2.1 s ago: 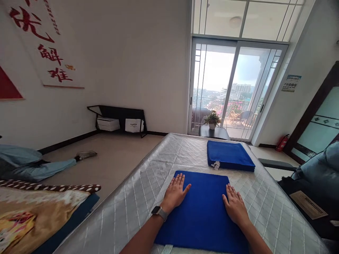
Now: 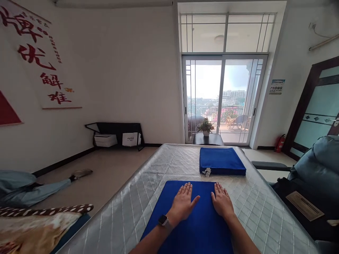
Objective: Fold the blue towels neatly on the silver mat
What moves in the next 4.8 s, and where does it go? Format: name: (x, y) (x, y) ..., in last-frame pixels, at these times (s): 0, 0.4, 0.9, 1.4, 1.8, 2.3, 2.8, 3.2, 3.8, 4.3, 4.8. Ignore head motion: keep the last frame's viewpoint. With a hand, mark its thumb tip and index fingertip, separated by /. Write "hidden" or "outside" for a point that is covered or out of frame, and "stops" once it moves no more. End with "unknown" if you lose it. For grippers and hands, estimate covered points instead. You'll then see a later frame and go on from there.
left hand: (198, 197)/(193, 185) (215, 193)/(212, 185) (182, 191)/(178, 182) (178, 191)/(172, 182) (178, 190)/(172, 182) (178, 191)/(172, 182) (218, 196)/(215, 187) (199, 192)/(194, 183) (177, 189)/(171, 181) stops

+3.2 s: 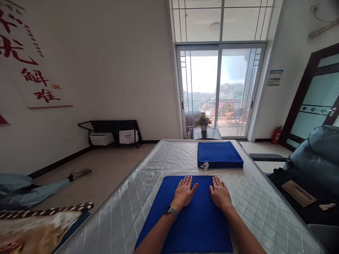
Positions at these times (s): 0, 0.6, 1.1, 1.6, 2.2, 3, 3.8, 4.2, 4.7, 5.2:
left hand: (197, 186)/(193, 178) (175, 184)/(170, 177) (175, 184)/(169, 177) (175, 184)/(169, 177) (208, 185)/(205, 180) (182, 186)/(178, 178) (178, 186)/(174, 178) unknown

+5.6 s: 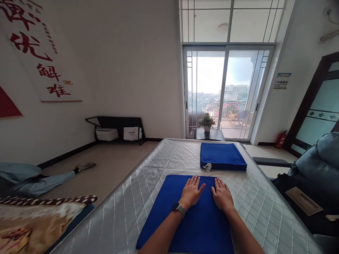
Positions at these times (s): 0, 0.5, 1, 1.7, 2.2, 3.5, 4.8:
left hand: (204, 187)/(201, 178) (176, 182)/(171, 175) (177, 182)/(171, 175) (188, 180)/(181, 174) (216, 190)/(213, 181) (178, 185)/(173, 177) (178, 185)/(172, 177)

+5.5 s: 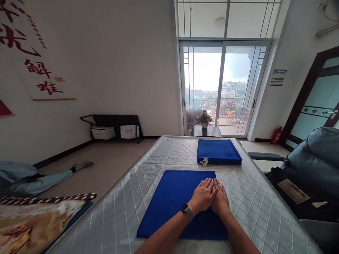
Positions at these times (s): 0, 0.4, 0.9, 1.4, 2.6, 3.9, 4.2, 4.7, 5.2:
left hand: (216, 193)/(214, 182) (188, 188)/(186, 177) (172, 185)/(166, 176) (172, 184)/(167, 176) (213, 201)/(213, 188) (166, 207)/(164, 192) (169, 207)/(166, 192) (203, 253)/(204, 221) (158, 245)/(157, 220)
right hand: (212, 193)/(212, 181) (209, 190)/(212, 180) (209, 190)/(213, 180) (209, 190)/(212, 180) (213, 204)/(213, 190) (211, 216)/(215, 201) (210, 223)/(215, 207) stops

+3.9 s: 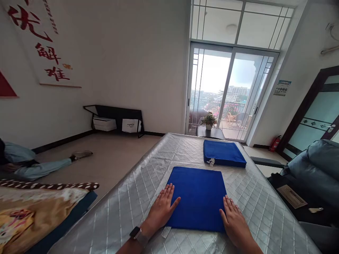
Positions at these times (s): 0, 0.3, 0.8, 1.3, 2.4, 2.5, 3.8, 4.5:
left hand: (179, 200)/(175, 187) (182, 201)/(177, 186) (216, 244)/(216, 215) (172, 234)/(171, 211) (172, 222)/(166, 207) (192, 218)/(188, 200) (179, 191)/(173, 180) (179, 190)/(173, 180)
right hand: (220, 212)/(223, 199) (220, 218)/(223, 204) (220, 220)/(221, 207) (220, 219)/(222, 205) (216, 197)/(219, 187) (216, 197)/(219, 187) (216, 194)/(220, 185) (215, 180)/(218, 173)

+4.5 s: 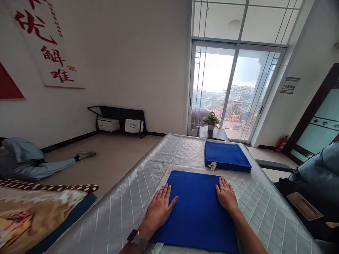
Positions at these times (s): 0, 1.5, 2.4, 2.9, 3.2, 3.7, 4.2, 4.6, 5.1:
left hand: (177, 198)/(171, 186) (184, 177)/(180, 170) (182, 177)/(178, 170) (210, 183)/(206, 175) (224, 189)/(221, 181) (186, 179)/(183, 172) (184, 178)/(179, 171) stops

